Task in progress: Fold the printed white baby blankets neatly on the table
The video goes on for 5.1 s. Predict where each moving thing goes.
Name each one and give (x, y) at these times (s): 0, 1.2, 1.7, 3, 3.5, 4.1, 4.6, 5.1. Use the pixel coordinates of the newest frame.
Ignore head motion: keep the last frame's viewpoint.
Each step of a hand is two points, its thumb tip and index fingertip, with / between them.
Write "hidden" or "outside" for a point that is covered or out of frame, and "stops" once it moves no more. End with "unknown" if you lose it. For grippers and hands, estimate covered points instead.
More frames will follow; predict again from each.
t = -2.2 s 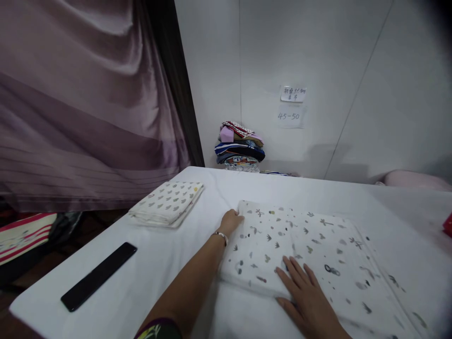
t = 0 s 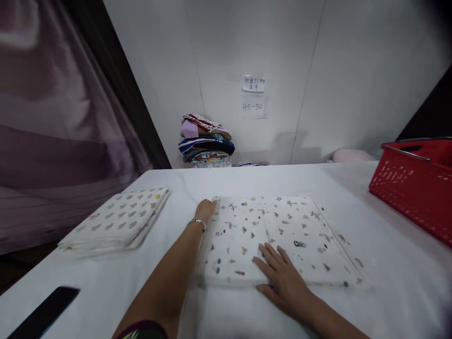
white baby blanket with small colorful prints: (272, 239) (290, 233) (302, 238) (311, 239) (308, 241) (309, 239) (308, 239) (295, 240)
left hand: (216, 202)/(213, 206) (279, 190)/(272, 192) (328, 221)/(327, 224) (290, 229)/(279, 215) (290, 231)/(281, 217) (291, 232)/(284, 219) (285, 210)/(279, 200) (268, 192)/(265, 192)
right hand: (262, 286)/(253, 261) (283, 212)/(274, 207) (338, 221)/(320, 226) (333, 219)/(333, 221) (314, 204)/(319, 206) (322, 201)/(323, 199) (320, 202)/(320, 209) (306, 199)/(306, 208)

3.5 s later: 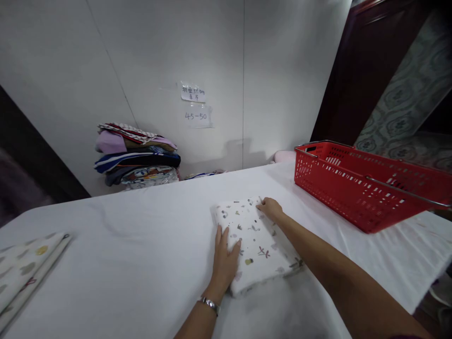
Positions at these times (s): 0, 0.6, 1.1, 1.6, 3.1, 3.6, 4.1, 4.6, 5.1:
white baby blanket with small colorful prints: (257, 243) (257, 241) (257, 241) (246, 246) (237, 246) (237, 246) (235, 252) stops
left hand: (237, 241)/(229, 228) (237, 242)/(231, 229) (230, 220)/(225, 211) (214, 205)/(212, 206) (242, 260)/(239, 245) (247, 297)/(247, 271) (237, 307)/(249, 277) (236, 315)/(250, 279) (259, 318)/(256, 283)
right hand: (258, 206)/(262, 207) (263, 202)/(264, 200) (262, 203)/(264, 209) (251, 203)/(253, 211) (262, 238)/(256, 228) (281, 272)/(265, 253) (285, 265)/(264, 253) stops

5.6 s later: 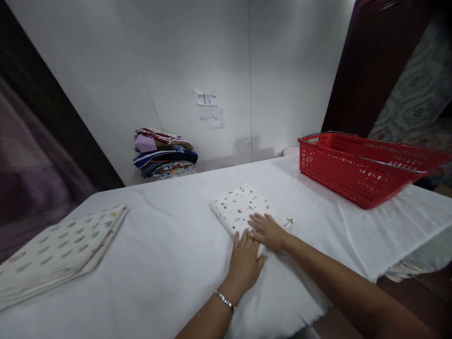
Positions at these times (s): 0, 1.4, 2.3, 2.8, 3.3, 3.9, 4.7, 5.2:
white baby blanket with small colorful prints: (249, 215) (249, 215) (249, 215) (249, 215) (249, 215) (237, 217) (234, 216) (223, 216)
left hand: (265, 257)/(262, 237) (272, 262)/(260, 230) (271, 264)/(261, 237) (271, 263)/(261, 236) (266, 261)/(261, 235) (201, 237)/(211, 229) (245, 248)/(254, 238) (177, 258)/(193, 239)
right hand: (249, 236)/(246, 223) (215, 215)/(216, 203) (233, 201)/(235, 191) (235, 199)/(237, 189) unknown

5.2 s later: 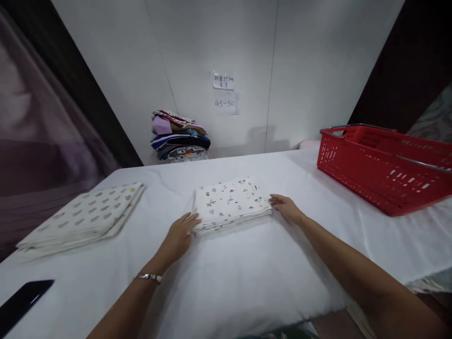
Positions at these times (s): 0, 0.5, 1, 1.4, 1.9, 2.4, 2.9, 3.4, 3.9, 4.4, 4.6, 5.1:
left hand: (185, 236)/(200, 221) (237, 221)/(239, 217) (263, 208)/(262, 211) (264, 205)/(263, 209) (267, 208)/(267, 212) (267, 210)/(267, 210) (266, 208)/(266, 211) (267, 213)/(267, 211) (263, 208)/(265, 205) (264, 209)/(266, 209) stops
right hand: (276, 209)/(268, 196) (273, 207)/(269, 204) (270, 208)/(270, 212) (270, 209)/(271, 213) (271, 209)/(270, 212) (273, 210)/(271, 213) (270, 213)/(271, 216) (271, 211)/(272, 214) (275, 209)/(273, 213) (271, 211)/(270, 214) (271, 210)/(271, 214) (271, 204)/(271, 206)

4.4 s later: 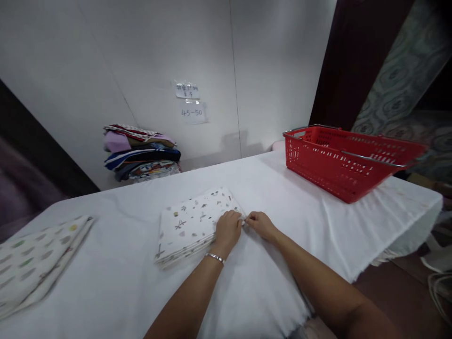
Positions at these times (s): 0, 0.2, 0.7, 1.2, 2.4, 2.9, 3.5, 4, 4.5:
white baby blanket with small colorful prints: (196, 222) (201, 220) (200, 221) (203, 221) (203, 221) (205, 221) (210, 226) (206, 225) (206, 225)
left hand: (242, 220)/(244, 219) (242, 221)/(244, 219) (242, 221)/(244, 221) (238, 230)/(241, 221) (194, 253)/(199, 241) (180, 261)/(183, 247) (178, 268)/(182, 254) (193, 232)/(186, 221) (197, 218)/(189, 209)
right hand: (249, 220)/(249, 224) (249, 220)/(250, 223) (247, 214)/(249, 215) (244, 214)/(247, 213) (243, 214)/(247, 216) (242, 215)/(247, 219) (249, 223)/(254, 227) (219, 222)/(220, 205) (213, 210)/(219, 196)

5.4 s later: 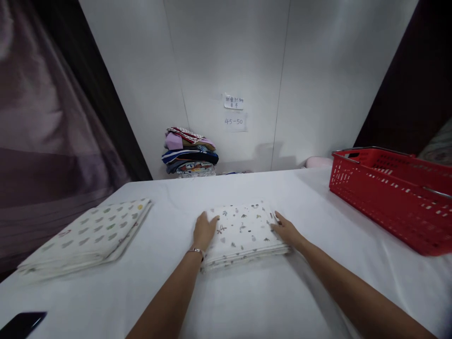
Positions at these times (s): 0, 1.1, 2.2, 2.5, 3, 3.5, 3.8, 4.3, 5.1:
white baby blanket with small colorful prints: (243, 233) (242, 223) stops
left hand: (217, 215)/(208, 211) (206, 239)/(209, 237) (211, 248)/(206, 234) (207, 239)/(206, 234) stops
right hand: (271, 223)/(274, 211) (232, 240)/(226, 232) (215, 247)/(208, 246) (214, 251)/(207, 244) (282, 237)/(275, 227) (283, 228)/(277, 228) (283, 225)/(279, 226) (287, 233)/(280, 233) (288, 237)/(281, 234)

